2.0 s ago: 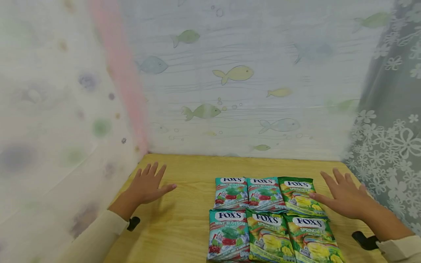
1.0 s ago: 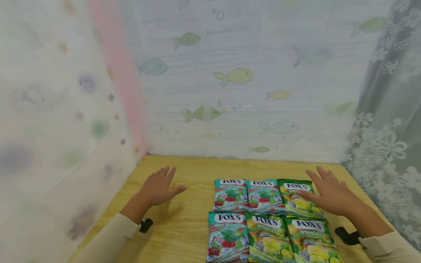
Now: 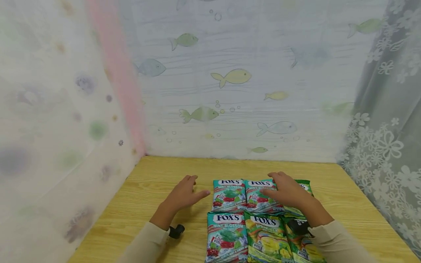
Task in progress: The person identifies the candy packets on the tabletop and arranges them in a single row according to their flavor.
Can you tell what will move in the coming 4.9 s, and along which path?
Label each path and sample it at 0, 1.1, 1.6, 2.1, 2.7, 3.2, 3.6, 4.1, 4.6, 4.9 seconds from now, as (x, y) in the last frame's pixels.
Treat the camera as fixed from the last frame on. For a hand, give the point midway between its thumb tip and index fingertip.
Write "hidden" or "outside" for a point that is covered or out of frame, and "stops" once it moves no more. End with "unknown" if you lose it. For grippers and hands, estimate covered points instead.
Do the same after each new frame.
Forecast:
teal Fox's Mint Blossom candy packet: (230, 195) (230, 195) (229, 195) (228, 194) (222, 191) (212, 183) (205, 178) (193, 175) (184, 180) (182, 181)
left hand: (201, 184) (212, 194) (215, 198) (215, 195) (209, 188) (199, 182) (192, 177) (179, 174) (169, 177) (166, 179)
right hand: (262, 183) (242, 195) (240, 198) (237, 196) (231, 189) (221, 182) (214, 176) (202, 175) (193, 180) (190, 182)

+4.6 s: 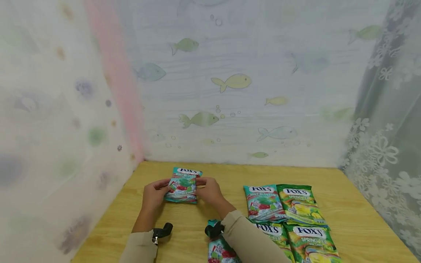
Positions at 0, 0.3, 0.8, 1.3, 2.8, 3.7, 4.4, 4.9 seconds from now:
teal Fox's Mint Blossom candy packet: (184, 185) (181, 186) (181, 187) (175, 185) (165, 182) stops
left hand: (169, 183) (166, 184) (166, 193) (159, 191) (145, 189) (145, 189) (146, 184) (151, 173)
right hand: (193, 186) (190, 188) (191, 192) (184, 191) (168, 192) (170, 190) (174, 190) (181, 186)

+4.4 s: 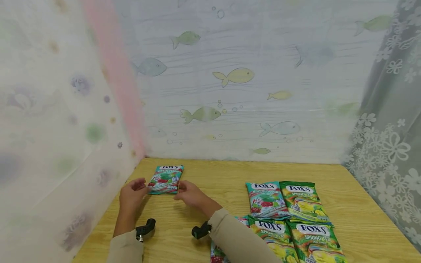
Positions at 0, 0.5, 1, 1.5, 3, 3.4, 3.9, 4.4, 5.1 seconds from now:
left hand: (146, 182) (152, 170) (171, 164) (206, 174) (243, 191) (244, 195) (246, 199) (248, 201) (250, 202)
right hand: (174, 187) (182, 184) (199, 181) (236, 182) (282, 187) (280, 192) (279, 194) stops

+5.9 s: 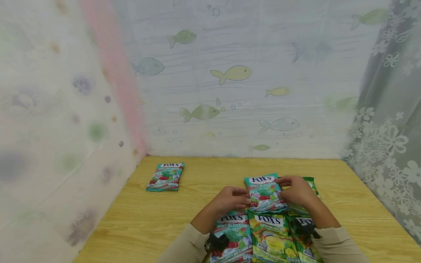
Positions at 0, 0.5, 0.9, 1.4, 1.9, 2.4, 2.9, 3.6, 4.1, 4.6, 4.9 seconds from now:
teal Fox's Mint Blossom candy packet: (265, 193) (265, 189) (263, 185) (259, 180) (251, 175) (244, 171) (235, 170) (222, 166) (214, 166) (208, 167) (205, 170)
left hand: (247, 195) (248, 193) (246, 188) (242, 180) (234, 172) (226, 169) (216, 168) (205, 164) (197, 164) (192, 166) (189, 168)
right hand: (274, 188) (275, 183) (274, 178) (270, 174) (265, 171) (259, 167) (250, 166) (237, 162) (227, 163) (221, 166) (218, 169)

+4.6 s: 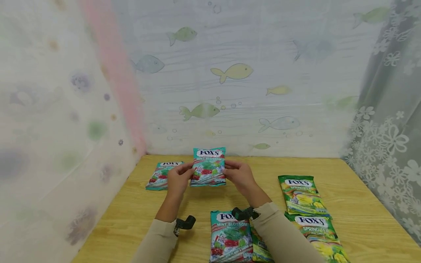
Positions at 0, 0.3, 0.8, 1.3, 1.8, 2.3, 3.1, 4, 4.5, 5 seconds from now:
teal Fox's Mint Blossom candy packet: (209, 167) (206, 169) (202, 171) (196, 174) (194, 175) stops
left hand: (192, 165) (189, 167) (186, 171) (180, 171) (176, 171) (175, 171) (179, 175) stops
right hand: (221, 165) (219, 168) (214, 172) (209, 174) (205, 175) (205, 175) (201, 178) (201, 180) (201, 181) (199, 183)

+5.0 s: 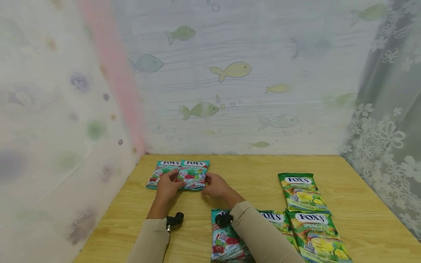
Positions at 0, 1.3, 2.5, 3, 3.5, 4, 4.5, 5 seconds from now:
teal Fox's Mint Blossom candy packet: (228, 236) (228, 236) (232, 233) (230, 231) (230, 226) (229, 213) (228, 203) (230, 193)
left hand: (180, 176) (208, 186) (214, 207) (212, 204) (212, 201) (212, 200) (214, 201) (212, 199)
right hand: (200, 182) (216, 190) (235, 209) (238, 213) (238, 207) (238, 195) (237, 188) (240, 179)

